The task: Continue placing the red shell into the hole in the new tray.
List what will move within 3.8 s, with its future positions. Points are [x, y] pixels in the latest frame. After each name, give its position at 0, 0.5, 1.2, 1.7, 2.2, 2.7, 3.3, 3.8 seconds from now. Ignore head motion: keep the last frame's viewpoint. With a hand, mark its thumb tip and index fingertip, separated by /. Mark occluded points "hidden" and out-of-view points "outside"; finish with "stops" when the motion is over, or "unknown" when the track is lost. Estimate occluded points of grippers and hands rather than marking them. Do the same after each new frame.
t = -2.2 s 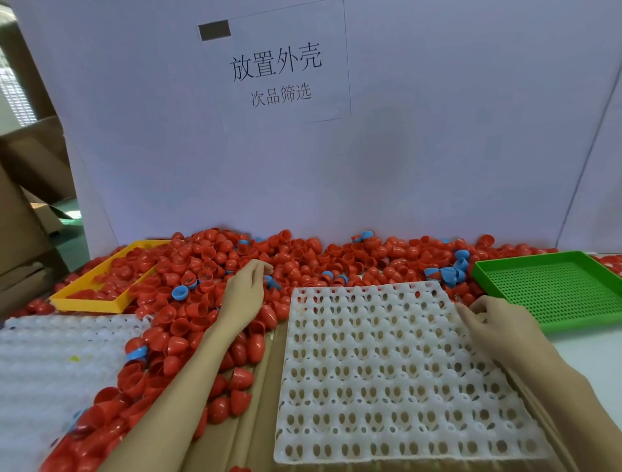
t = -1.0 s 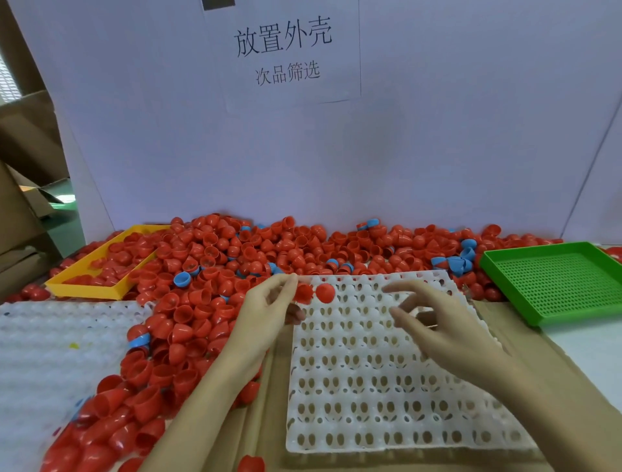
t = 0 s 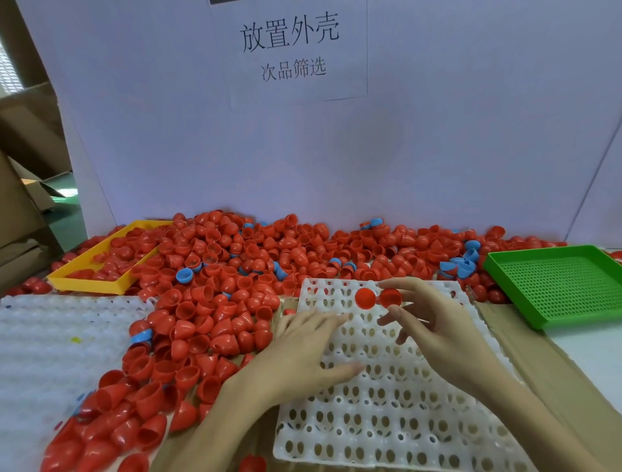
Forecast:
red hinged plastic shell: [377, 298] [340, 286] [310, 290] [347, 287] stops
left hand: [363, 362]/[348, 311] [341, 301]/[333, 301] [318, 289]/[313, 281] [298, 284]/[293, 287] [288, 285]/[284, 270] [296, 251]/[306, 237] [287, 251]/[289, 252] [321, 287]/[339, 292]
right hand: [392, 309]/[380, 288] [388, 312]/[378, 286] [382, 328]/[365, 322] [384, 329]/[368, 331] [384, 330]/[368, 333] [382, 332]/[367, 338] [385, 330]/[369, 338] [386, 329]/[368, 322]

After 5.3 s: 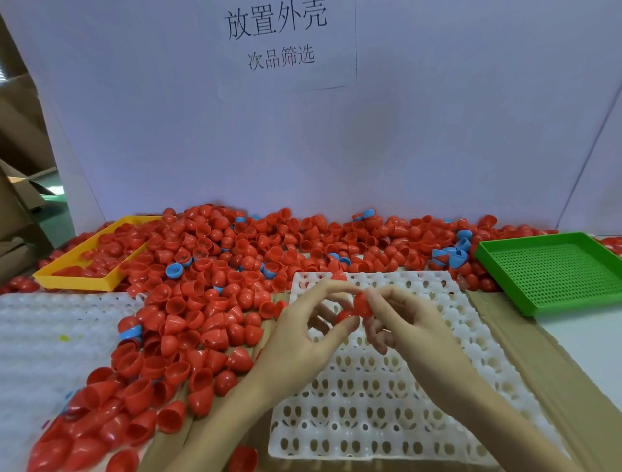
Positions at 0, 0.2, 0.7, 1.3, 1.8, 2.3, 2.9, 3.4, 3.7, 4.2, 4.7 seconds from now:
red hinged plastic shell: [338, 277] [338, 277] [338, 277] [338, 277] [338, 277] [336, 273] [322, 277] [336, 279] [315, 277] [327, 290] [315, 290]
red hinged plastic shell: [357, 308] [318, 286] [303, 280] [303, 277] [305, 281] [302, 281] hidden hidden hidden hidden hidden
left hand: [357, 318]/[361, 289] [319, 290]/[317, 288] [303, 284]/[304, 275] [300, 287]/[303, 283] [305, 288]/[303, 271] [302, 289]/[303, 276] [328, 287]/[327, 260] [327, 287]/[329, 268] [304, 273]/[326, 288] [316, 280]/[315, 282] [321, 294]/[317, 280]
right hand: [370, 289]/[355, 304] [382, 283]/[367, 284] [378, 289]/[367, 287] [381, 291]/[370, 290] [378, 290]/[369, 287] [336, 276]/[340, 272] [335, 290]/[341, 266] [342, 286]/[339, 272] [334, 292]/[340, 260] [325, 304]/[340, 261] [336, 318]/[340, 281]

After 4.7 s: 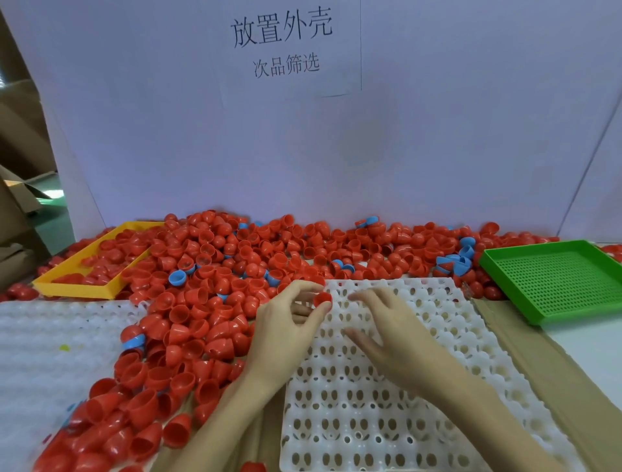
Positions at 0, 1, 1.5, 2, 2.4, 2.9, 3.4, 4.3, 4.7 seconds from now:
white perforated tray: [395, 364] [395, 364] [390, 361] [382, 367] stops
red hinged plastic shell: hidden hidden hidden hidden hidden hidden [404, 265] [358, 298] [352, 293]
left hand: [328, 303]/[324, 288] [335, 295]/[327, 274] [316, 307]/[300, 287] [318, 305]/[301, 287] [316, 300]/[301, 286] [316, 299]/[302, 286] [315, 300]/[303, 288] [365, 308]/[359, 289] [345, 296]/[341, 286]
right hand: [343, 327]/[346, 289] [391, 292]/[395, 264] [445, 293]/[456, 296] [440, 261]/[435, 238] [415, 265]/[389, 244] [421, 267]/[387, 246] [416, 270]/[397, 256] [361, 306]/[355, 288] [363, 303]/[364, 291]

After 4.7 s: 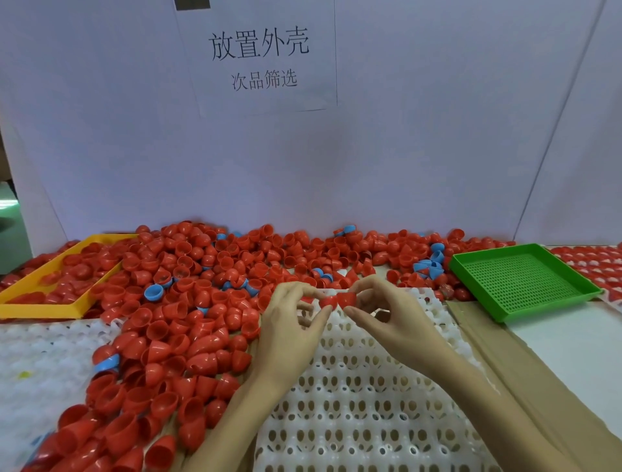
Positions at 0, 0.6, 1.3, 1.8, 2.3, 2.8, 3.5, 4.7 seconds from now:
red hinged plastic shell: [337, 301] [337, 289] [321, 296] stops
red hinged plastic shell: hidden hidden hidden hidden hidden [323, 248] [335, 311] [338, 313]
left hand: [330, 304]/[326, 294] [330, 318]/[327, 314] [328, 320]/[322, 325] [326, 320]/[320, 322] [328, 321]/[322, 323] [325, 318]/[321, 316] [342, 309]/[337, 291] [340, 308]/[335, 293]
right hand: [348, 310]/[348, 298] [344, 291]/[337, 291] [337, 254]/[323, 246] [321, 260]/[313, 251] [330, 260]/[314, 263] [324, 247]/[315, 241] [341, 302]/[336, 287] [341, 320]/[340, 312]

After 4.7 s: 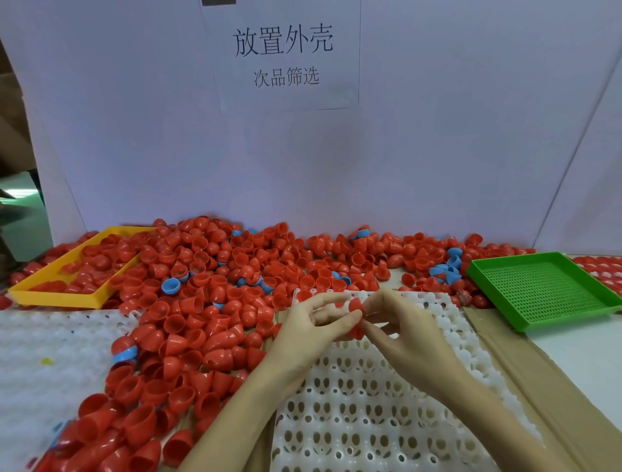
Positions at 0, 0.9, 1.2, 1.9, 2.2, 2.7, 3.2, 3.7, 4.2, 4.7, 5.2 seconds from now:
red hinged plastic shell: [356, 315] [354, 297] stops
red hinged plastic shell: hidden hidden [330, 264] [355, 314] [359, 308] [348, 304] [355, 308] [387, 302] [369, 295] stops
left hand: [359, 310]/[353, 295] [352, 326]/[352, 316] [352, 326]/[351, 317] [379, 326]/[363, 304] [359, 312]/[354, 294] [341, 295]/[347, 290] [344, 298]/[348, 290] [360, 330]/[359, 321] stops
right hand: [359, 322]/[358, 315] [355, 257]/[348, 258] [332, 266]/[324, 265] [358, 310]/[361, 313] [374, 315]/[368, 312] [365, 321]/[359, 300] [362, 321]/[360, 325] [388, 294]/[383, 303] [360, 291]/[372, 293] [385, 257]/[345, 236] [367, 261]/[362, 258]

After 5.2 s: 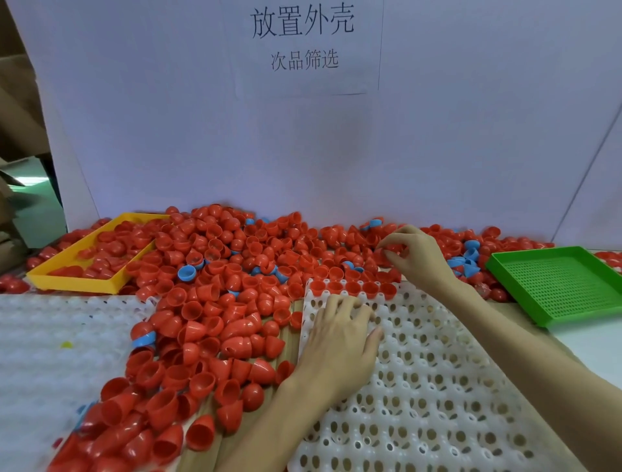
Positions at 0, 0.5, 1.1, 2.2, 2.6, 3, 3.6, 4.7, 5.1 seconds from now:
red hinged plastic shell: [385, 255] [386, 308] [379, 296] [386, 304] [380, 303] [406, 280] [412, 287] stops
red hinged plastic shell: hidden hidden hidden hidden hidden hidden hidden [407, 249] [409, 317]
left hand: [378, 322]/[373, 313] [399, 314]/[395, 294] [374, 296]/[381, 283] [372, 280]/[399, 304] [370, 288]/[394, 327] [380, 310]/[392, 335] [382, 313]/[392, 337] [382, 303]/[375, 284] [420, 336]/[405, 296]
right hand: [385, 252]/[379, 248] [394, 305]/[382, 302] [425, 257]/[434, 220] [405, 307]/[392, 281] [389, 325]/[383, 284] [415, 290]/[410, 265] [411, 251]/[406, 255] [410, 248]/[406, 245] [408, 307]/[400, 308]

